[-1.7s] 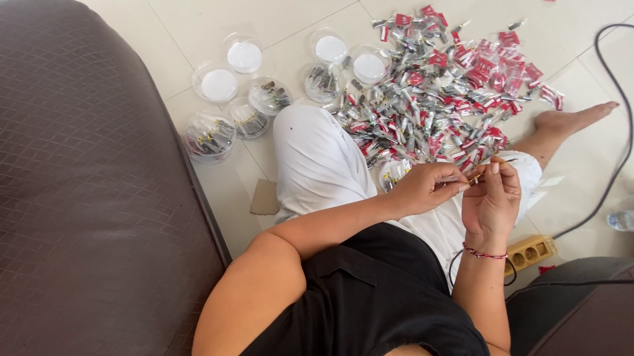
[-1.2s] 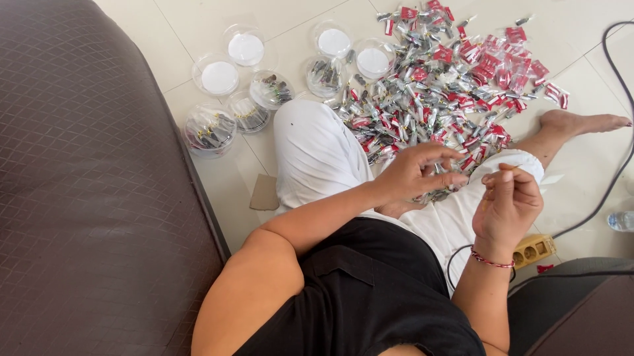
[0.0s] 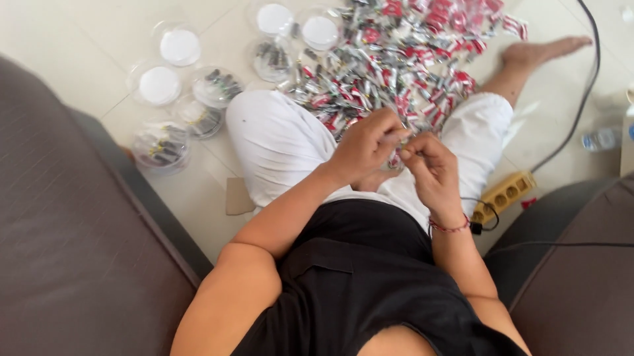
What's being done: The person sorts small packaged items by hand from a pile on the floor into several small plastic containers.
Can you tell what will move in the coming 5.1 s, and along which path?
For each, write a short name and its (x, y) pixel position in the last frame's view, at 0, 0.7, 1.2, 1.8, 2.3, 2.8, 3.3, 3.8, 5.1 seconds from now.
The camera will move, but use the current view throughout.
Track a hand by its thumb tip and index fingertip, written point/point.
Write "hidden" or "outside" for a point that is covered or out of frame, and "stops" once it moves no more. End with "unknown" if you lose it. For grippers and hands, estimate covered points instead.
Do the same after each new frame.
small clear packet with dark contents: (394, 135) (330, 82) (377, 130) (382, 129) (381, 126) (349, 108) (373, 129) (390, 147) (396, 167)
gold twist tie: (404, 150) (399, 164) (393, 148) (395, 146) (391, 148) (386, 151) (388, 153) (423, 136) (430, 148)
left hand: (407, 134)/(398, 137) (339, 75)/(343, 84) (401, 131)/(388, 137) (402, 130)/(394, 140) (395, 125)/(386, 139) (369, 103)/(366, 113) (397, 127)/(389, 137) (408, 152)/(408, 153) (418, 165)/(411, 172)
right hand: (401, 150)/(405, 157) (394, 165)/(400, 173) (397, 147)/(392, 143) (390, 146)/(393, 151) (392, 152)/(394, 162) (387, 160)/(390, 168) (398, 145)/(391, 139) (416, 137)/(419, 133) (440, 137)/(444, 131)

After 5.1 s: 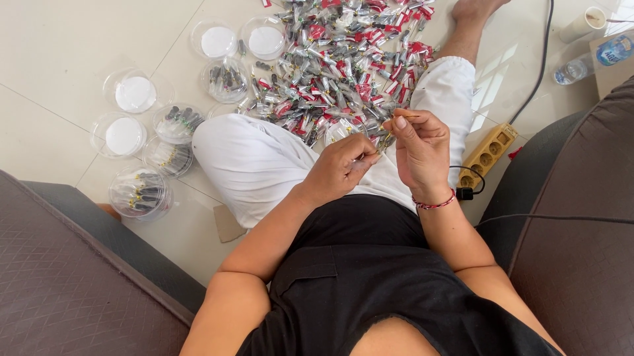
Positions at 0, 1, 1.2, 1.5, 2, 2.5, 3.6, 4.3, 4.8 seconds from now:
small clear packet with dark contents: (358, 162) (354, 156) (352, 155) (352, 160) (347, 156) (358, 166) (366, 171) (361, 170) (354, 135)
gold twist tie: (387, 133) (382, 139) (384, 141) (388, 146) (375, 132) (400, 137) hidden (427, 128) (380, 127)
left hand: (377, 154)/(373, 163) (378, 151)/(381, 145) (376, 154)/(379, 148) (380, 154)/(382, 153) (370, 147)/(372, 147) (387, 165)/(386, 167) (391, 172)/(389, 175) (387, 165)/(388, 166) (356, 138)/(364, 119)
right hand: (396, 120)/(399, 113) (387, 125)/(391, 123) (390, 126)/(397, 122) (404, 122)/(410, 125) (373, 137)/(377, 142) (401, 133)/(404, 138) (504, 97)/(475, 106) (441, 107)/(437, 105) (390, 128)/(384, 125)

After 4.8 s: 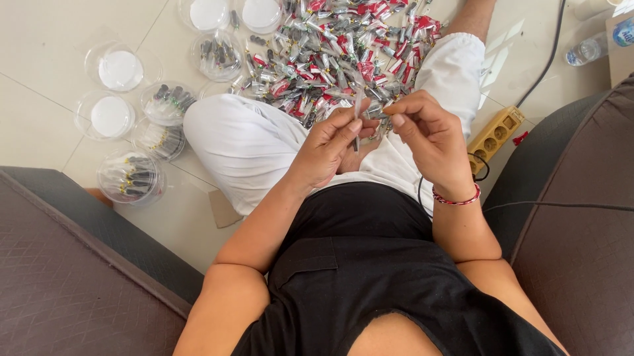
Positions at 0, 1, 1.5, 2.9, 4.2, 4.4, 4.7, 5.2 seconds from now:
small clear packet with dark contents: (357, 121) (369, 117) (365, 128) (365, 129) (369, 142) (368, 146) (368, 128) (363, 132)
gold twist tie: (386, 113) (371, 125) (368, 127) (368, 120) (372, 139) (369, 144) (367, 127) (367, 125)
left hand: (359, 123)/(368, 103) (371, 133)/(365, 122) (363, 124)/(362, 120) (368, 129)/(363, 120) (365, 140)/(366, 137) (366, 142)/(352, 120) (356, 119)/(356, 119) (364, 122)/(363, 119)
right hand: (397, 114)/(391, 110) (373, 124)/(378, 120) (374, 124)/(375, 123) (373, 123)/(376, 128) (371, 142)/(375, 132) (370, 145)/(371, 148) (374, 127)/(373, 130) (372, 123)/(375, 127)

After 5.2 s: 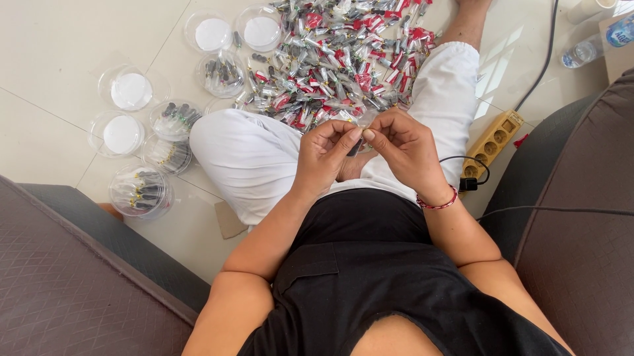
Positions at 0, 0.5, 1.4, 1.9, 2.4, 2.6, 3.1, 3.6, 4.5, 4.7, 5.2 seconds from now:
small clear packet with dark contents: (359, 139) (361, 142) (361, 130) (363, 135) (363, 134) (368, 125) (362, 141) (362, 148) (359, 141) stops
gold twist tie: (362, 133) (363, 142) (362, 131) (367, 132) (364, 133) (366, 131) (366, 134) (362, 145) (358, 141) (358, 144) (361, 139)
left hand: (359, 130)/(358, 128) (362, 135)/(362, 136) (361, 129)/(362, 127) (362, 130)/(364, 128) (359, 129)/(360, 127) (369, 138)/(364, 127) (362, 131)/(359, 130) (356, 145)/(348, 141) (352, 142)/(350, 145) (353, 152)/(347, 146) (355, 139)/(354, 142)
right hand: (367, 130)/(370, 134) (361, 142)/(362, 137) (367, 133)/(367, 131) (366, 137)/(370, 130) (368, 135)/(372, 130) (369, 135)/(370, 129) (370, 133)/(369, 132) (372, 147)/(372, 147) (367, 146)/(369, 145) (364, 149)/(371, 146) (367, 142)/(364, 139)

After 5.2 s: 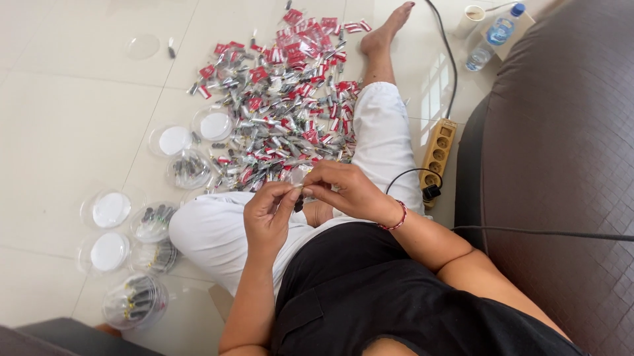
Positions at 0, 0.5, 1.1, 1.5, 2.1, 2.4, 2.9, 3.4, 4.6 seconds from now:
small clear packet with dark contents: (298, 190) (301, 196) (303, 196) (303, 191) (311, 196) (308, 188) (308, 192) (308, 197) (307, 188)
gold twist tie: (300, 188) (304, 191) (306, 194) (307, 191) (309, 199) (309, 190) (310, 194) (311, 198) (309, 190)
left hand: (296, 190)/(297, 193) (299, 193)/(300, 192) (303, 194)/(301, 192) (309, 198)/(303, 189) (312, 204)/(311, 200) (306, 193)/(305, 187) (306, 194)/(303, 189) (311, 198)/(304, 194) (312, 195)/(309, 187)
right hand: (304, 189)/(301, 188) (308, 194)/(311, 194) (308, 192)/(316, 195) (308, 191)/(315, 191) (309, 201)/(310, 198) (309, 189)/(308, 188) (309, 191)/(307, 193) (310, 199)/(312, 201) (311, 189)/(312, 189)

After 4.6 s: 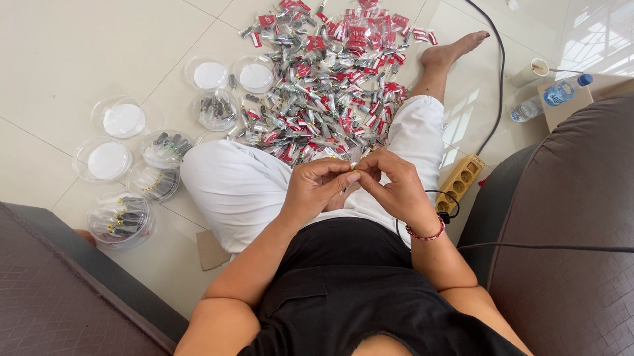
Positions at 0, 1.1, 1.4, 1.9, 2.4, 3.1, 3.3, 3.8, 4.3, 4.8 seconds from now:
small clear packet with dark contents: (354, 170) (351, 181) (352, 188) (357, 170) (361, 172) (351, 176) (355, 176) (356, 181) (355, 175) (362, 172)
gold twist tie: (355, 172) (356, 178) (358, 185) (356, 172) (358, 176) (355, 176) (358, 179) (358, 182) (358, 176) (365, 173)
right hand: (357, 172)/(358, 173) (361, 177)/(364, 180) (359, 184)/(360, 188) (357, 175)/(359, 176) (358, 177)/(363, 174) (361, 177)/(363, 179) (363, 177)/(364, 182) (362, 183)/(365, 185) (359, 179)/(363, 178) (365, 176)/(371, 174)

